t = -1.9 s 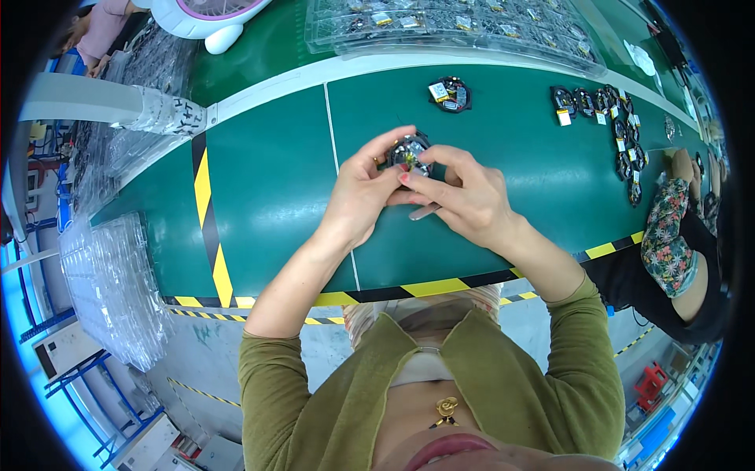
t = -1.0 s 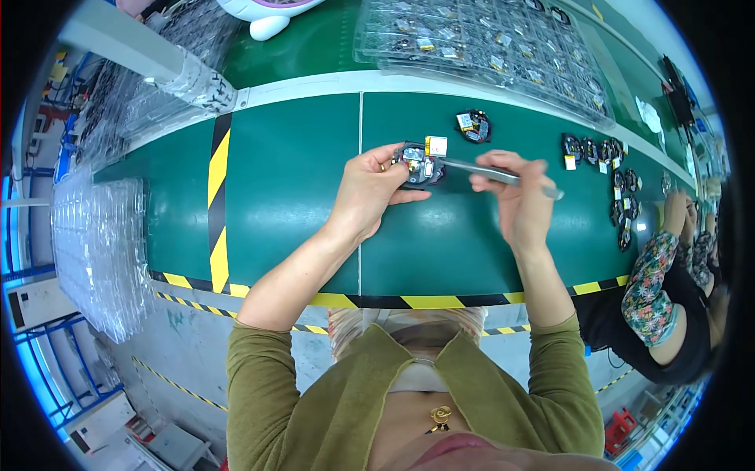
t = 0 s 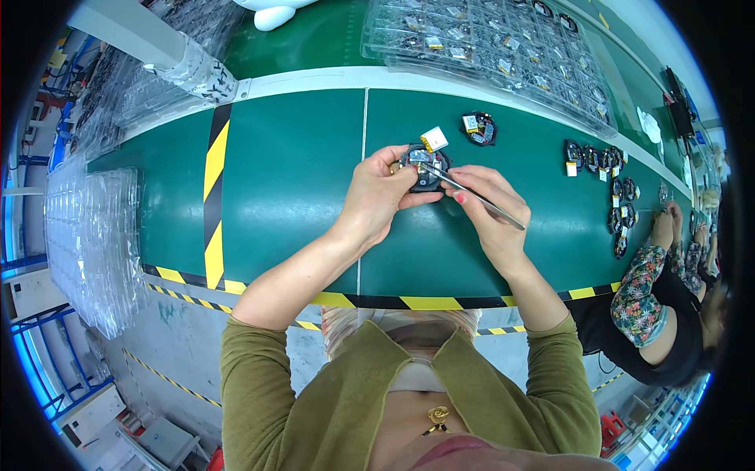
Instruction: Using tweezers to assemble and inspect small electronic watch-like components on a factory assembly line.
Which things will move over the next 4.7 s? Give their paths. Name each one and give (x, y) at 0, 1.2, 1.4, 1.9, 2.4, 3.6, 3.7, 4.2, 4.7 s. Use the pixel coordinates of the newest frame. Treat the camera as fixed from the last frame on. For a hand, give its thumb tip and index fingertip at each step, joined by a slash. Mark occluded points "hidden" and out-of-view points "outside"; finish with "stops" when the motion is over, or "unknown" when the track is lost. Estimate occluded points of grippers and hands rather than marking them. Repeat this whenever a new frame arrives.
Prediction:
metal tweezers: (472, 195) (482, 180) (484, 181) (485, 182) (484, 181) (473, 204) (440, 222) (434, 221) (434, 204)
left hand: (418, 165)/(421, 152) (425, 170)/(431, 154) (427, 173)/(433, 154) (427, 174)/(434, 154) (429, 175)/(436, 156) (416, 153)/(432, 148) (417, 153)/(433, 145) (422, 157)/(438, 155) (412, 149)/(432, 153)
right hand: (460, 193)/(455, 176) (483, 177)/(472, 163) (482, 176)/(472, 165) (483, 174)/(473, 163) (484, 176)/(472, 164) (473, 198)/(461, 171) (437, 225)/(422, 219) (431, 219)/(417, 221) (431, 213)/(428, 219)

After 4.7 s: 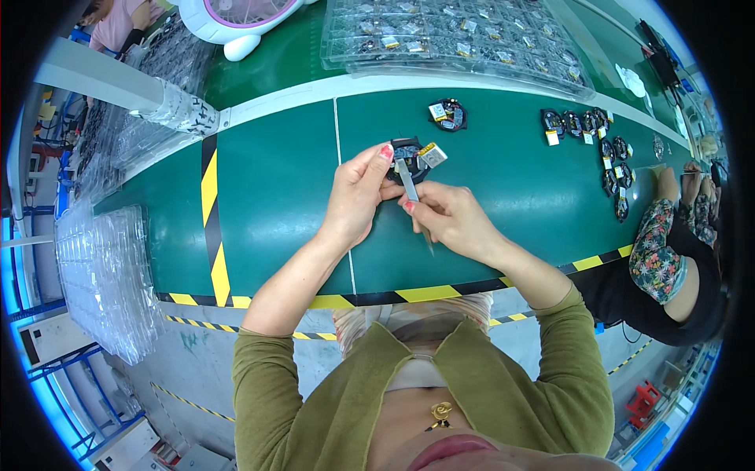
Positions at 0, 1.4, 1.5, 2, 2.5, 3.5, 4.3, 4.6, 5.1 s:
metal tweezers: (413, 198) (444, 148) (443, 157) (456, 165) (457, 178) (464, 174) (464, 184) (461, 186) (444, 174)
black watch module with battery: (407, 161) (532, 130) stops
black watch module with battery: (448, 114) (413, 158) (408, 160) (407, 166) (403, 165) (403, 165) (405, 167) (405, 169) (408, 173)
left hand: (381, 149)/(404, 150) (394, 165)/(401, 143) (388, 160)/(392, 150) (403, 164)/(396, 154) (399, 169)/(391, 165) (399, 174)/(397, 167) (400, 170)/(387, 173) (402, 173)/(397, 154) (398, 169)/(404, 149)
right hand: (411, 207)/(411, 214) (422, 162)/(420, 153) (427, 168)/(416, 157) (431, 169)/(416, 153) (429, 181)/(418, 157) (429, 181)/(419, 158) (432, 185)/(457, 206) (432, 184)/(465, 202) (428, 184)/(430, 143)

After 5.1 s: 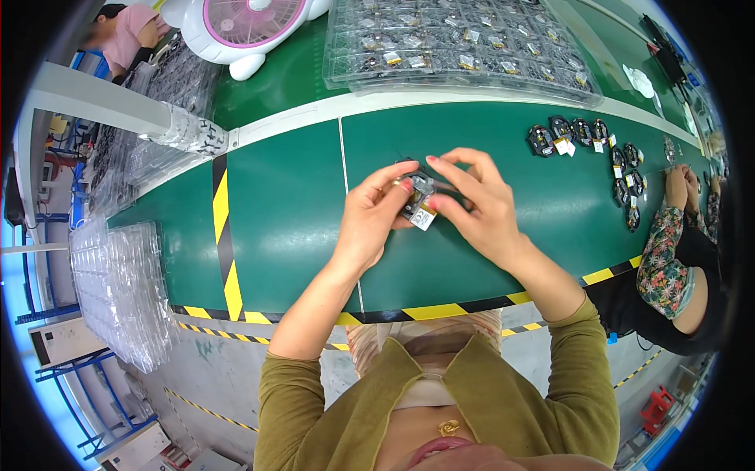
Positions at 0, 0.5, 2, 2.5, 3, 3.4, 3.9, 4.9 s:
metal tweezers: (449, 193) hidden (461, 191) (460, 193) (459, 183) (460, 181) stops
black watch module with battery: (414, 192) (406, 191) (368, 182) (368, 184) (366, 182) (368, 183) (377, 183) (387, 200)
right hand: (433, 203)/(435, 161) (457, 161)/(457, 155) (449, 185)/(437, 176) (443, 193)/(433, 182) (451, 183)/(439, 170) (457, 176)/(445, 166) stops

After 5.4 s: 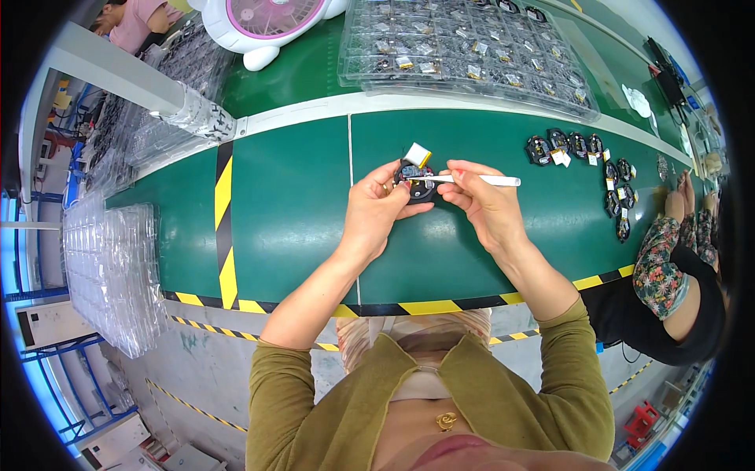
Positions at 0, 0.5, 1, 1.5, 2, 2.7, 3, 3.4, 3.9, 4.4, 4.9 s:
metal tweezers: (465, 179) (470, 175) (423, 226) (443, 216) (422, 227) (621, 241) (491, 170) (448, 153) (452, 163) (446, 171) (450, 183)
black watch module with battery: (415, 183) (418, 185) (411, 186) (423, 193) (512, 196) (600, 204) (511, 185) (429, 174) (425, 191) (414, 191) (413, 190)
left hand: (407, 182)/(413, 160) (404, 172)/(416, 161) (394, 164)/(414, 161) (392, 160)/(411, 161) (494, 201)/(502, 151) (602, 191)/(618, 164) (423, 157)/(416, 138) (422, 184)/(413, 156) (415, 179)/(422, 145) (416, 181)/(409, 174) (414, 189)/(410, 183)
right hand: (461, 171)/(449, 164) (464, 168)/(453, 156) (419, 226)/(411, 232) (437, 218)/(441, 230) (422, 264)/(394, 249) (611, 316)/(591, 283) (525, 219)/(511, 189) (438, 165)/(437, 162) (439, 173)/(433, 162) (434, 182)/(425, 170) (436, 196)/(428, 179)

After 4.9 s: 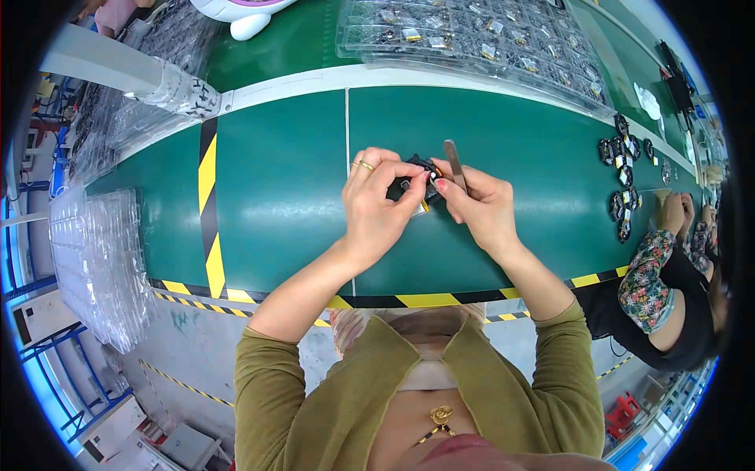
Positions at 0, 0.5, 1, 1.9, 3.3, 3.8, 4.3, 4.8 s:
metal tweezers: (457, 172) (464, 178) (465, 191) (537, 186) (478, 189) (476, 190) (475, 181) (483, 178)
black watch module with battery: (419, 181) (433, 185) (436, 196) (430, 179) (417, 176) (419, 178) (424, 178) (428, 178)
left hand: (417, 176)/(414, 170) (426, 183)/(419, 178) (423, 182)/(430, 165) (416, 170)/(422, 151) stops
right hand: (441, 185)/(432, 165) (448, 189)/(440, 167) (448, 197)/(440, 179) (529, 155)/(491, 149) (466, 184)/(457, 172) (460, 188)/(451, 174) (468, 175)/(457, 163) (476, 169)/(464, 157)

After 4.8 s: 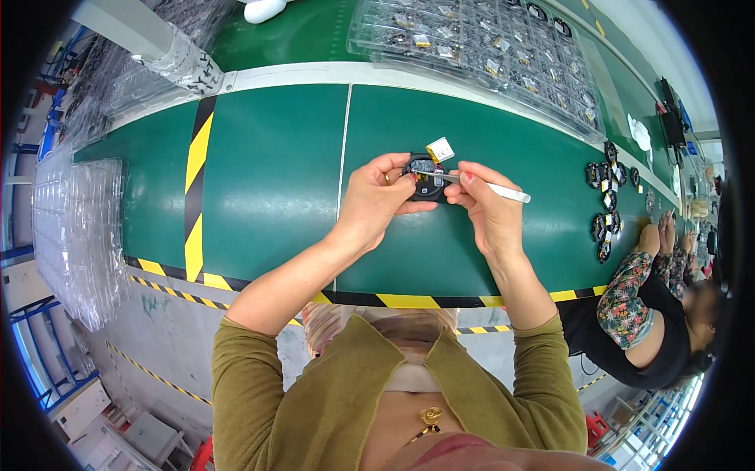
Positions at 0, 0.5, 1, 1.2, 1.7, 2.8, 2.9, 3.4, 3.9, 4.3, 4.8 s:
metal tweezers: (474, 185) (473, 187) (473, 188) (477, 185) (422, 223) (554, 170) (570, 151) hidden hidden hidden hidden
black watch module with battery: (425, 177) (423, 171) (425, 172) (426, 170) (415, 165) (556, 158) hidden hidden hidden hidden hidden
bunch of black watch modules: hidden hidden hidden hidden hidden outside outside outside outside outside (531, 12)
left hand: (416, 175)/(425, 159) (409, 171)/(417, 154) (410, 172)/(416, 158) (413, 169)/(420, 156) (402, 154)/(416, 148) (409, 159)/(415, 149) (405, 159)/(412, 150) outside outside outside outside
right hand: (469, 175)/(458, 163) (469, 178)/(459, 166) (471, 179)/(460, 166) (473, 176)/(463, 161) (415, 223)/(406, 223) (547, 172)/(562, 167) (565, 154)/(578, 145) (504, 0)/(510, 4) (497, 2)/(509, 3) (536, 3)/(545, 6) (522, 15)/(540, 23)

